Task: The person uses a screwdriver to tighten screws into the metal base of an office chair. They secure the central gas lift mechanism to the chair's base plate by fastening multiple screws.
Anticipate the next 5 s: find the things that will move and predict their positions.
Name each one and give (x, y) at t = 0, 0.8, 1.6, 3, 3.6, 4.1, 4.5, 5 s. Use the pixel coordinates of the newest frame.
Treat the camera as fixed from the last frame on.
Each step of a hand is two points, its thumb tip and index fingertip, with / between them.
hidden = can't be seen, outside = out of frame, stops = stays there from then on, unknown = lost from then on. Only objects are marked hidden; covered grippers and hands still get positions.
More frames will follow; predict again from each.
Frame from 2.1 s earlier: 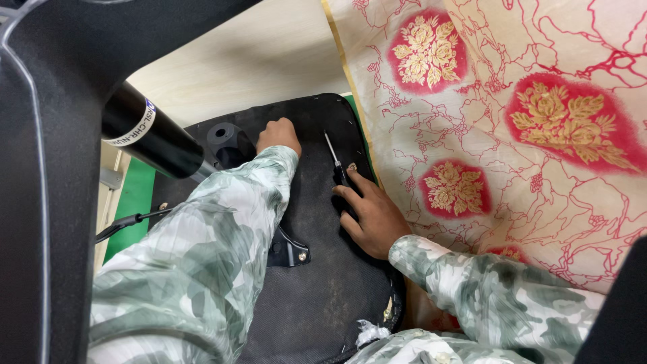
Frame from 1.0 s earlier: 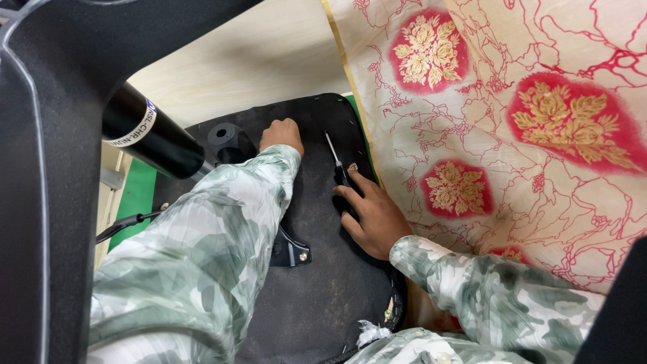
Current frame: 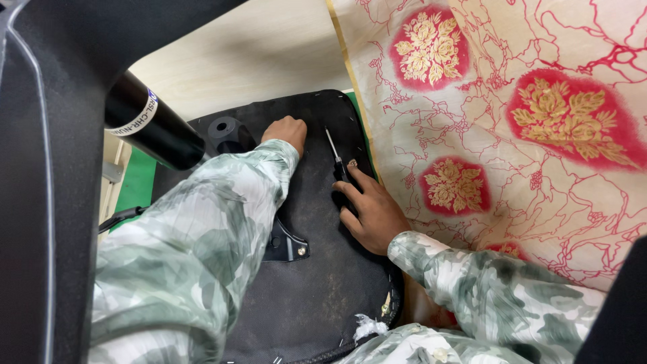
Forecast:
left hand: (291, 142)/(293, 140) (289, 136)/(288, 131) (288, 142)/(291, 124) (284, 153)/(286, 146) (284, 145)/(287, 138) stops

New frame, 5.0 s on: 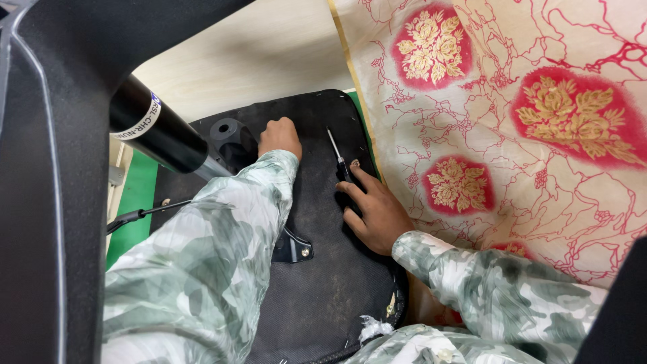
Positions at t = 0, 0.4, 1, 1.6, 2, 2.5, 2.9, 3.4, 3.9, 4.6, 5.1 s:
left hand: (287, 139)/(288, 136) (291, 145)/(288, 140) (287, 144)/(289, 137) (286, 152)/(289, 145) (291, 142)/(290, 135) (290, 143)/(288, 137) (293, 144)/(288, 137) (290, 144)/(288, 142) (287, 138)/(286, 137) (291, 146)/(291, 141) (286, 140)/(282, 137)

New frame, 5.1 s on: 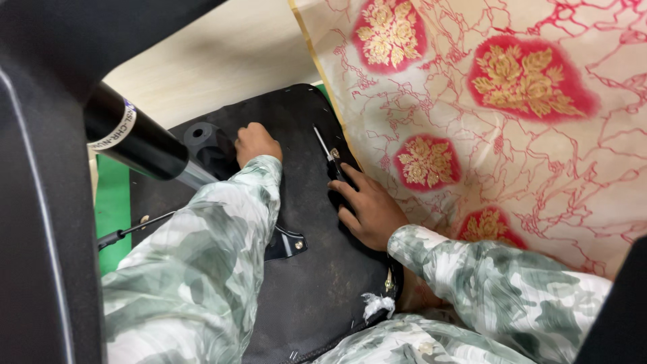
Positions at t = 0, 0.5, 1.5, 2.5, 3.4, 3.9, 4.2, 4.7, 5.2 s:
black-handled screwdriver: (333, 166) (333, 166) (333, 166) (333, 166) (333, 166) (335, 186) (330, 192) (298, 174) (281, 186)
left hand: (266, 140)/(261, 136) (262, 141)/(260, 139) (272, 146)/(266, 140) (286, 148)/(268, 143) (289, 164)/(279, 137) (283, 204)/(277, 185) (281, 210)/(274, 194) (249, 229)/(248, 224) (250, 244)/(254, 239)
right hand: (341, 209)/(333, 183) (344, 212)/(334, 186) (344, 210)/(334, 185) (343, 209)/(334, 183) (344, 221)/(338, 192) (338, 230)/(332, 201) (334, 234)/(327, 205) (292, 181)/(305, 166) (259, 172)/(279, 166)

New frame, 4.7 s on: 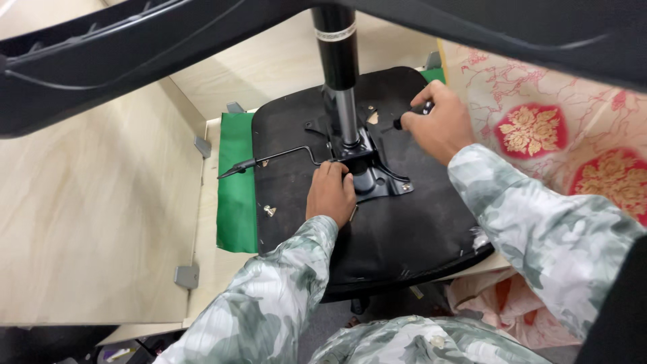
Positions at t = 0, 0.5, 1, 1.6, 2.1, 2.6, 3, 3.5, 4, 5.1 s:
black-handled screwdriver: (402, 121) (405, 122) (384, 152) (377, 150) (377, 151) (379, 149) (369, 153) (379, 151) (366, 152) (266, 191)
silver screw: (406, 187) (406, 187) (365, 191) (364, 187) (364, 186) (362, 189) (360, 189) (354, 187) (344, 196) hidden
left hand: (350, 176)/(346, 171) (353, 187)/(354, 184) (367, 192)/(363, 188) (367, 187)/(363, 184) (368, 186)/(363, 186) (368, 188)/(365, 184) (373, 190)/(365, 187) (368, 184)/(364, 186) (363, 192)/(359, 189) (276, 223)/(274, 215)
right hand: (406, 120)/(417, 107) (396, 98)/(411, 95) (367, 132)/(381, 125) (363, 130)/(358, 119) (363, 95)/(363, 117) (362, 89)/(346, 109) (341, 102)/(335, 127) (351, 83)/(347, 119) (325, 111)/(326, 120) (200, 157)/(206, 183)

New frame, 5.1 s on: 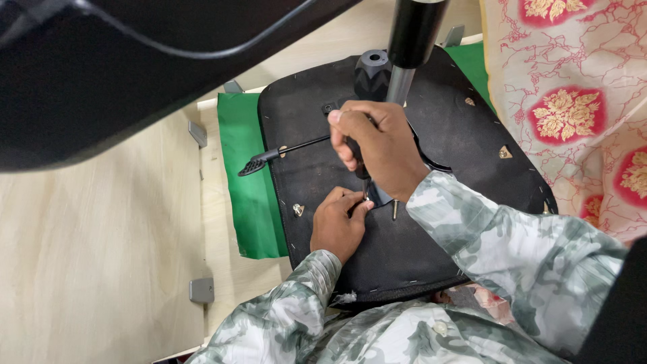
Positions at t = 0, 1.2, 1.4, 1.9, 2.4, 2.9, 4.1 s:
black-handled screwdriver: (361, 167) (368, 141) (354, 154) (346, 142) (350, 157) (346, 165) (353, 161)
right hand: (342, 117)/(343, 146) (332, 133)/(346, 153) (333, 118)/(338, 145) (314, 141)/(330, 160) (324, 160)/(336, 160) (328, 141)/(325, 166) (328, 165)/(339, 161)

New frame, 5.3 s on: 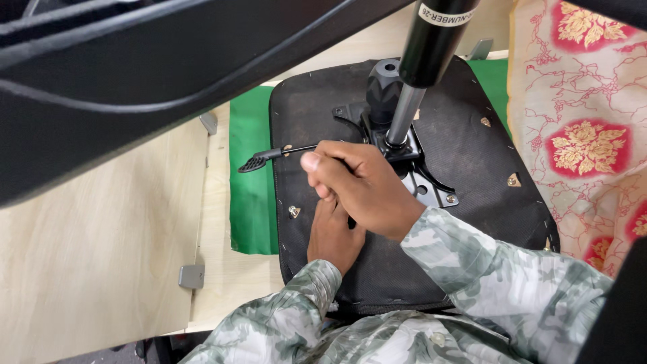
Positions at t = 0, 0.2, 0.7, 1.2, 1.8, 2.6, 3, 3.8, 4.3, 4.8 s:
right hand: (310, 161)/(317, 190) (310, 178)/(313, 191) (317, 156)/(315, 181) (305, 175)/(312, 187) (316, 185)/(323, 174) (320, 176)/(320, 177) (336, 156)/(326, 168) (318, 187)/(329, 191) (321, 170)/(315, 182) (321, 169)/(318, 180)

